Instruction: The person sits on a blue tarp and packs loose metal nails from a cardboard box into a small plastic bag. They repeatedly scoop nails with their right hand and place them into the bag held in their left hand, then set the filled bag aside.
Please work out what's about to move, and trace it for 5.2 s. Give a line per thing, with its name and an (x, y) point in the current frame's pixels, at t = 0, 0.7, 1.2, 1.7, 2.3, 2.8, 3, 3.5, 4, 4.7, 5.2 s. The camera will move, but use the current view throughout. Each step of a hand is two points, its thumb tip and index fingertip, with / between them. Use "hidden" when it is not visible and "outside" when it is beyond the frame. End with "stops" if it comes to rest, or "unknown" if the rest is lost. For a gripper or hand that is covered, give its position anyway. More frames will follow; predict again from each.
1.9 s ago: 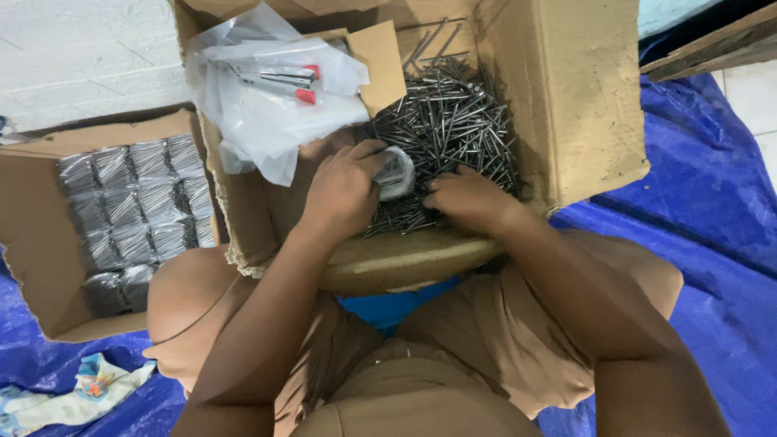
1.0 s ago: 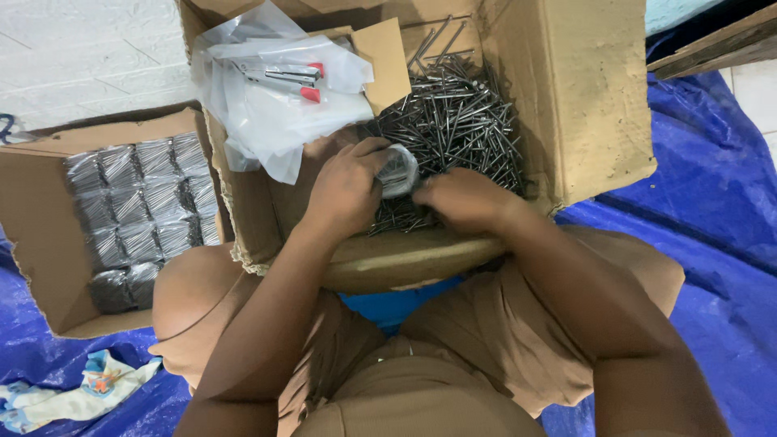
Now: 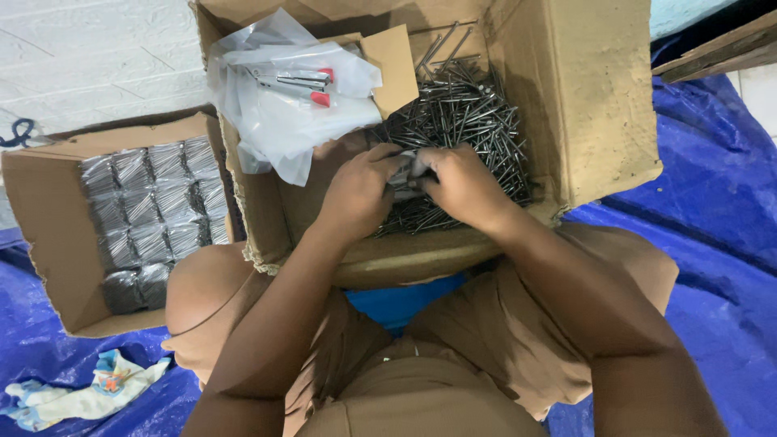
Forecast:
small clear plastic bag of nails: (404, 175) (396, 179) (408, 175) (406, 175) (397, 189) (391, 187) (388, 189) (395, 185) (400, 183) (400, 185) (410, 193)
left hand: (388, 188)/(408, 163) (392, 186)/(407, 165) (384, 176)/(405, 153) (385, 182)/(403, 160) (385, 202)/(405, 178) (384, 200)/(399, 177) (386, 197)/(395, 177) (386, 191)/(399, 171) (381, 189)/(400, 167) (379, 192)/(400, 169) (389, 201)/(413, 183)
right hand: (419, 183)/(415, 177) (415, 187)/(407, 190) (464, 198)/(446, 194) (464, 205)/(458, 191) (408, 192)/(405, 184) (407, 191)/(401, 195) (410, 194)/(399, 200) (426, 190)/(402, 188) (465, 209)/(457, 190) (460, 199)/(453, 187) (450, 192)/(444, 179)

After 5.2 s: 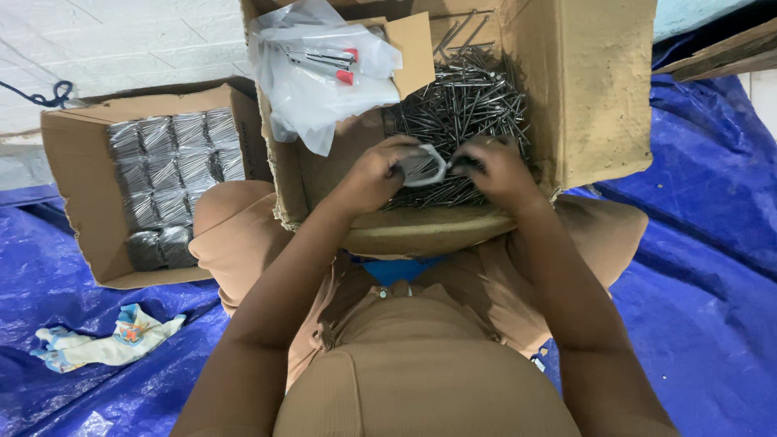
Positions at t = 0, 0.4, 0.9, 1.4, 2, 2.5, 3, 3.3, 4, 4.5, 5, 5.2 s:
small clear plastic bag of nails: (421, 165) (404, 156) (394, 152) (409, 155) (410, 156) (409, 156) (401, 154) (397, 155) (409, 156) stops
pinch of metal nails: (456, 163) (419, 154) hidden hidden hidden hidden hidden hidden hidden hidden hidden hidden
pinch of metal nails: hidden hidden hidden hidden hidden (462, 140) (405, 151) hidden hidden hidden hidden hidden
left hand: (402, 172)/(425, 156) (395, 165)/(414, 142) (398, 165)/(413, 147) (391, 162)/(414, 145) (389, 164)/(415, 147) (387, 165)/(411, 147) (391, 163)/(410, 143) (400, 164)/(413, 145) (393, 163)/(413, 142) (394, 162)/(414, 143) (391, 167)/(414, 143) (391, 168)/(416, 147)
right hand: (457, 167)/(453, 156) (413, 158)/(417, 149) (412, 165)/(412, 170) (462, 185)/(453, 171) (464, 176)/(455, 174) (454, 144)/(457, 131) (415, 160)/(408, 165) (413, 170)/(410, 174) (445, 179)/(438, 171) (448, 172)/(438, 173) (421, 163)/(419, 153) (418, 169)/(408, 154)

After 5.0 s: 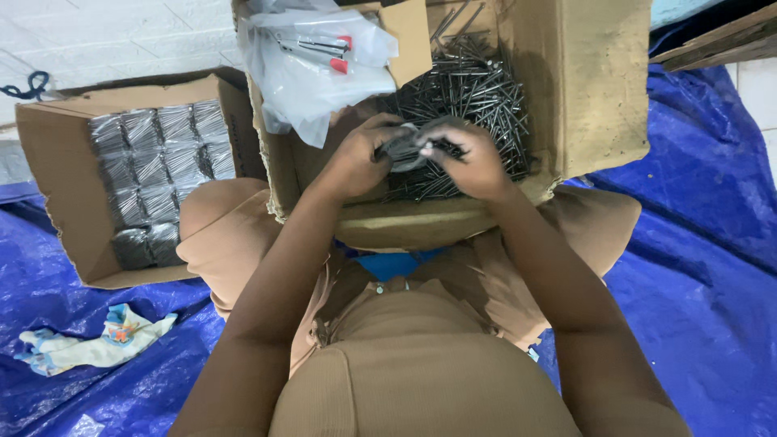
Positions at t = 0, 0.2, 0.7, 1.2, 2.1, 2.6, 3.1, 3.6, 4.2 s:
right hand: (420, 153)/(418, 143) (416, 159)/(406, 144) (407, 158)/(409, 161) (444, 130)/(435, 125) (428, 163)/(427, 139) (421, 146)/(417, 133) (410, 157)/(413, 162) (450, 122)/(435, 115) (445, 167)/(438, 171)

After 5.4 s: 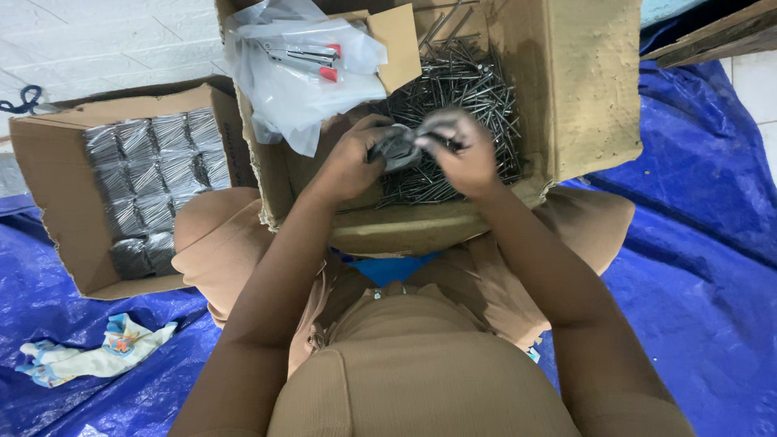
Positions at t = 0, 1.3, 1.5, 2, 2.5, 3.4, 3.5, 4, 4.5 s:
right hand: (415, 141)/(425, 122) (440, 177)/(426, 177) (435, 184)/(429, 185) (427, 188)/(418, 168) (405, 149)/(405, 113) (408, 160)/(397, 166) (411, 164)/(396, 168) (437, 175)/(424, 172) (434, 186)/(419, 179)

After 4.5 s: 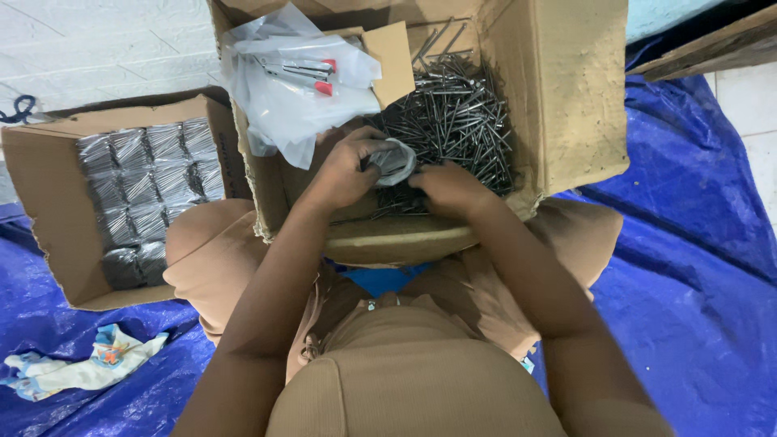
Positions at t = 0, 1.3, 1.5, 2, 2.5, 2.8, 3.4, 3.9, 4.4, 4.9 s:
right hand: (429, 198)/(413, 191) (401, 175)/(395, 182) (407, 173)/(397, 180) (437, 194)/(424, 196) (428, 199)/(425, 200) (412, 197)/(407, 178) (405, 175)/(402, 169) (400, 172)/(397, 177) (430, 185)/(421, 181) (429, 189)/(420, 185)

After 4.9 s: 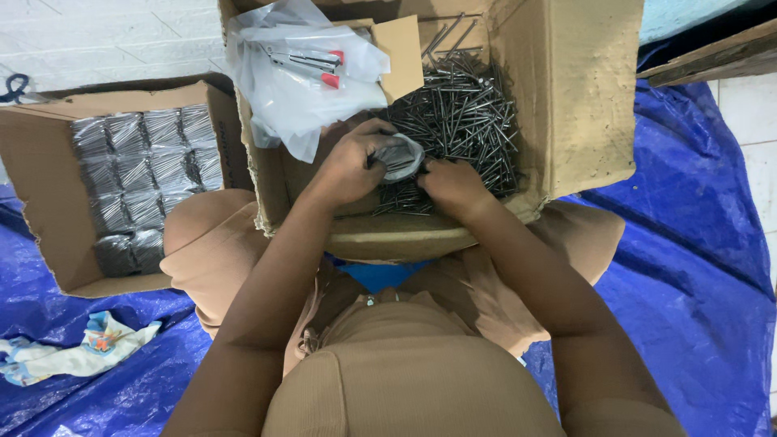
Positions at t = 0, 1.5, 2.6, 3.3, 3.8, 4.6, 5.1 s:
pinch of metal nails: hidden hidden hidden (427, 188) (435, 148) (411, 158) hidden
right hand: (433, 187)/(423, 183) (406, 170)/(402, 160) (435, 206)/(427, 194) (420, 199)/(419, 188) (429, 154)/(450, 124) (405, 164)/(412, 158) (430, 167)/(417, 163)

